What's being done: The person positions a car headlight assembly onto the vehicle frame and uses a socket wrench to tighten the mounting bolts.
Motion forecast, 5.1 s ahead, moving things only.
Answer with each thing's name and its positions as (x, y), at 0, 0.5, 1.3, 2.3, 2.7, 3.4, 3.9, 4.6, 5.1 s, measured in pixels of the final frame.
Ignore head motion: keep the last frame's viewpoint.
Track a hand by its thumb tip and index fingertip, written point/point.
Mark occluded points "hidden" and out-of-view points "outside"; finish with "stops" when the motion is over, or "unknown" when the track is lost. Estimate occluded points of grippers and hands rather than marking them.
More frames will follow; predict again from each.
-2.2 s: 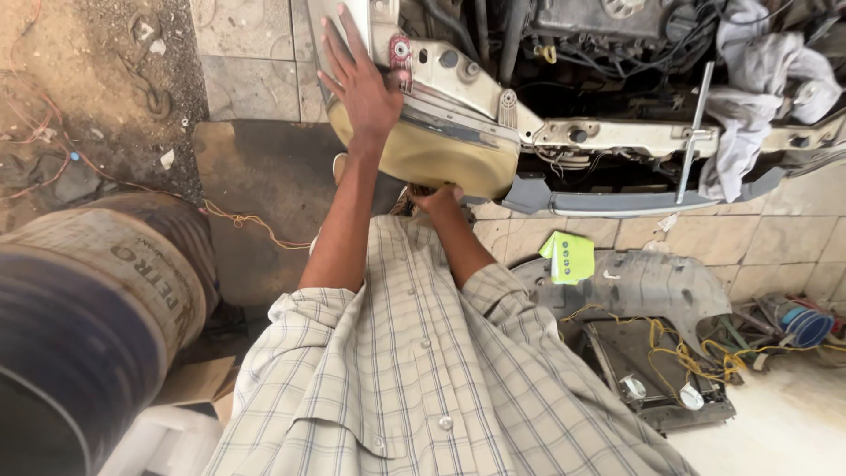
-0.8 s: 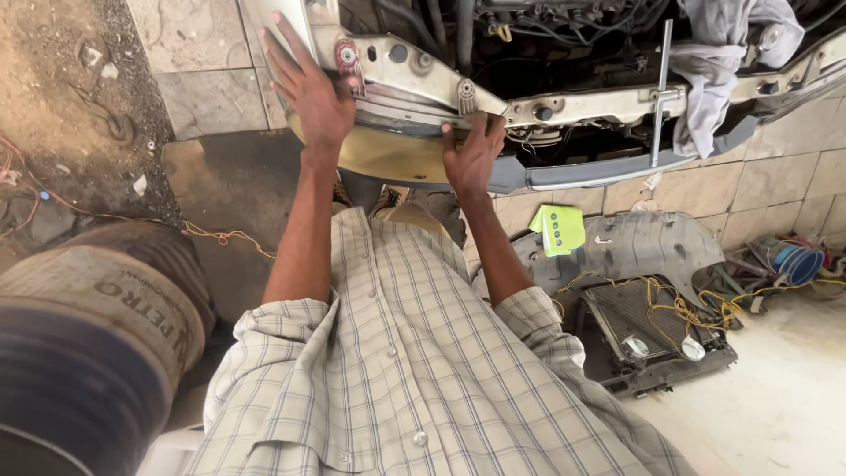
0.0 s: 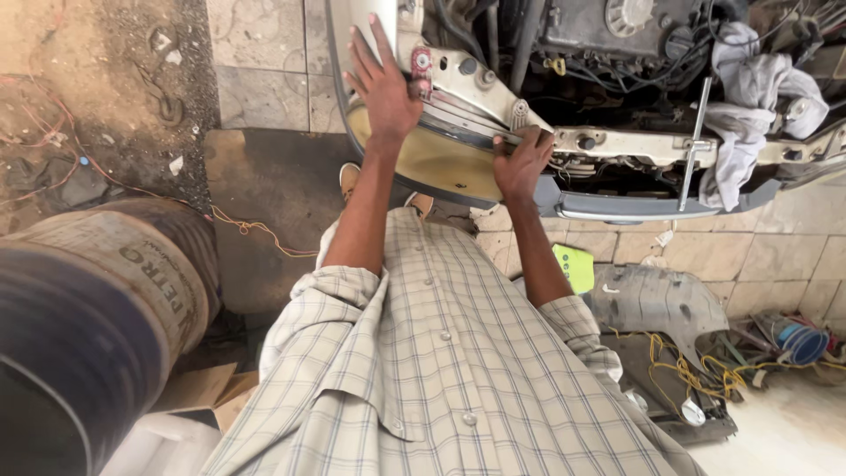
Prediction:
yellowed headlight assembly: (443, 159) (416, 148) (419, 152) (416, 149) (423, 149) (429, 150) (424, 148) (421, 164) (426, 160)
left hand: (417, 75)/(367, 18) (310, 121)/(325, 115) (332, 110)/(337, 141) (332, 116)/(326, 119) (340, 132)/(354, 135) (344, 125)/(357, 134) (338, 124)/(354, 133) (352, 130)/(359, 138) (348, 124)/(363, 135)
right hand: (494, 137)/(521, 127) (487, 138)/(525, 120) (474, 140)/(512, 132) (474, 143)/(513, 128) (482, 135)/(521, 115) (490, 139)/(525, 115) (484, 137)/(521, 111) (398, 32)/(404, 6) (421, 55)/(429, 41)

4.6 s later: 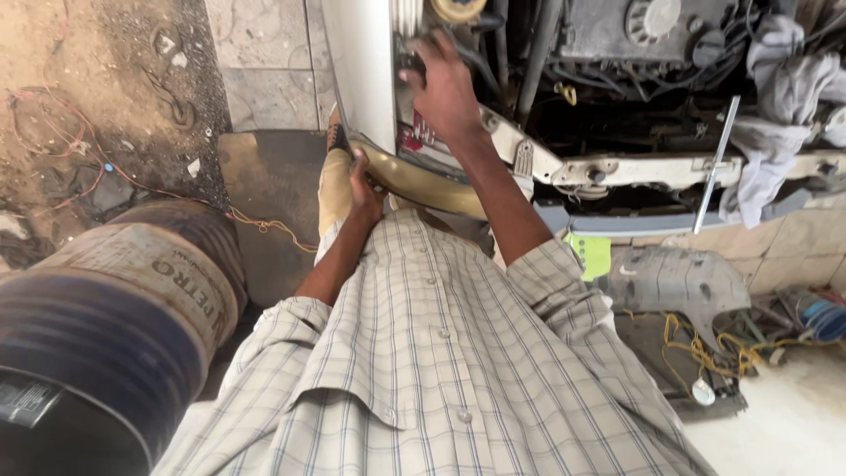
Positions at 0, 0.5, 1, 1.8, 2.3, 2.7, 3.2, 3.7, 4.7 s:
left hand: (358, 153)/(366, 153) (353, 147)/(369, 149) (356, 147)/(373, 148) (358, 145)/(366, 148) (354, 144)/(367, 146) (345, 142)/(361, 142) (343, 143)/(361, 142) (352, 143)/(363, 144) (358, 143)/(361, 151)
right hand: (402, 74)/(408, 48) (427, 99)/(436, 82) (425, 112)/(429, 96) (411, 97)/(438, 116) (419, 93)/(442, 94) (436, 113)/(426, 87) (426, 115)/(416, 88) (429, 120)/(419, 95) (446, 106)/(440, 85)

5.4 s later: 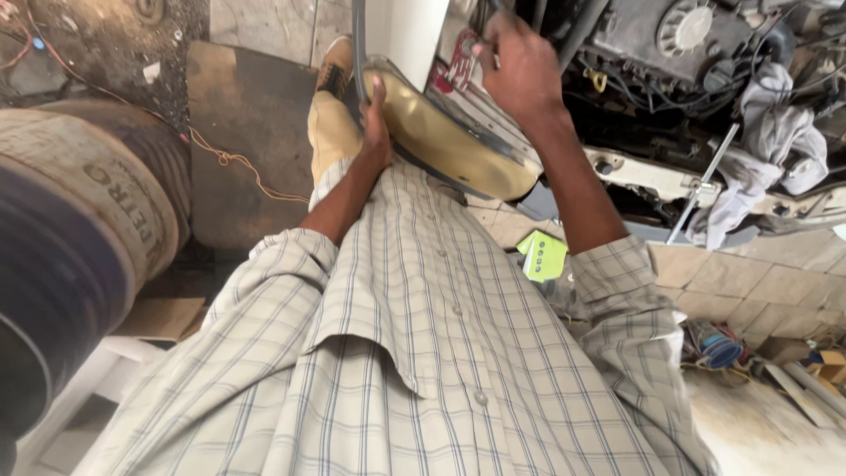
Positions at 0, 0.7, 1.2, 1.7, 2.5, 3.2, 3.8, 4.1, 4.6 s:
yellowed headlight assembly: (452, 143) (440, 142) (443, 140) (435, 137) (450, 138) stops
left hand: (377, 89)/(363, 105) (370, 86)/(367, 99) (370, 84)/(363, 99) (364, 81)/(365, 92) (361, 79)/(375, 81) (356, 76)/(361, 84) (355, 71)/(363, 79) stops
right hand: (479, 49)/(493, 47) (460, 37)/(473, 68) (459, 56)/(475, 38) outside/(475, 31) (575, 65)/(579, 61) (553, 119)/(556, 119) (546, 91)/(555, 113) (568, 95)/(565, 124) (549, 98)/(559, 124)

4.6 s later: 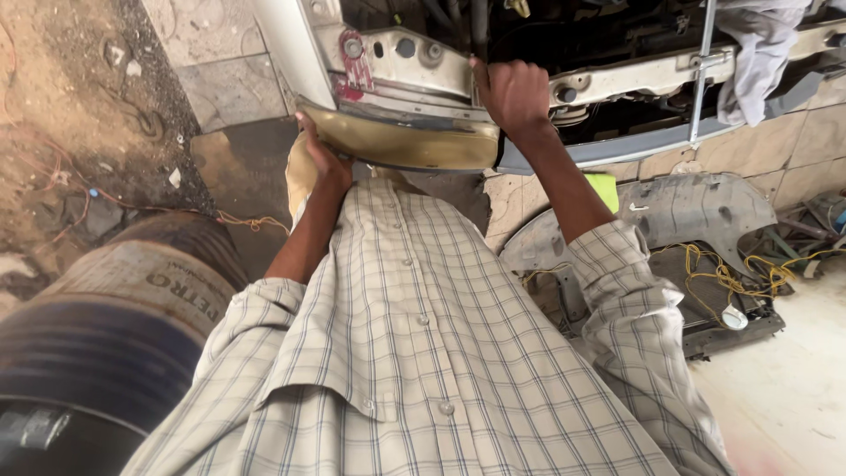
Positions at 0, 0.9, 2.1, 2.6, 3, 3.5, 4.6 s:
yellowed headlight assembly: (403, 138) (402, 133) (443, 134) stops
chrome T-handle socket wrench: (702, 62) (702, 62) (702, 62) (702, 62) (702, 62) (717, 53) (519, 113)
left hand: (297, 119)/(314, 119) (295, 116)/(314, 117) (281, 113)/(294, 107) (362, 171)/(328, 146) (389, 182)/(352, 153) (508, 143)/(568, 96) (355, 95)/(377, 70)
right hand: (477, 66)/(501, 88) (481, 71)/(488, 62) (481, 43)/(501, 57) (535, 20)/(546, 24) (504, 38)/(501, 50) (700, 81)/(736, 54) (521, 106)/(526, 93)

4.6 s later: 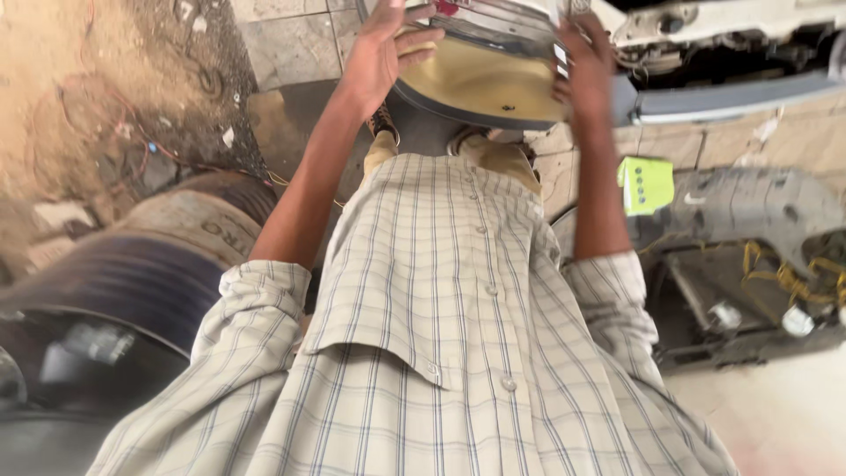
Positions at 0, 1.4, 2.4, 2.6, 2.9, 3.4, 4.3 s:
chrome T-handle socket wrench: (562, 46) outside outside outside outside outside outside
left hand: (390, 6)/outside outside outside outside outside (447, 12)/outside (447, 5)/outside
right hand: (565, 33)/(570, 23) outside (441, 10)/(423, 21) (425, 37)/(412, 30) outside (433, 64)/(424, 55) (421, 55)/(425, 36)

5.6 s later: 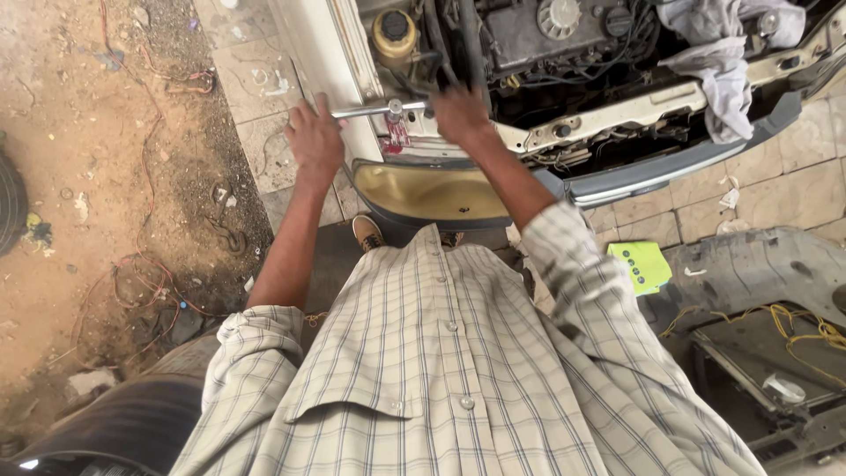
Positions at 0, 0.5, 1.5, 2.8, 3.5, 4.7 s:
chrome T-handle socket wrench: (394, 108) (395, 109) (400, 108) (393, 113) (395, 113) (406, 136)
left hand: (340, 122)/(319, 99) (396, 164)/(387, 156) (362, 156)/(351, 134) (320, 138)/(316, 129) (372, 157)/(368, 135) (360, 161)/(374, 126)
right hand: (445, 116)/(437, 102) (394, 206)/(401, 206) (423, 126)/(412, 87) (430, 113)/(416, 94) (427, 144)/(425, 113) (441, 125)/(419, 97)

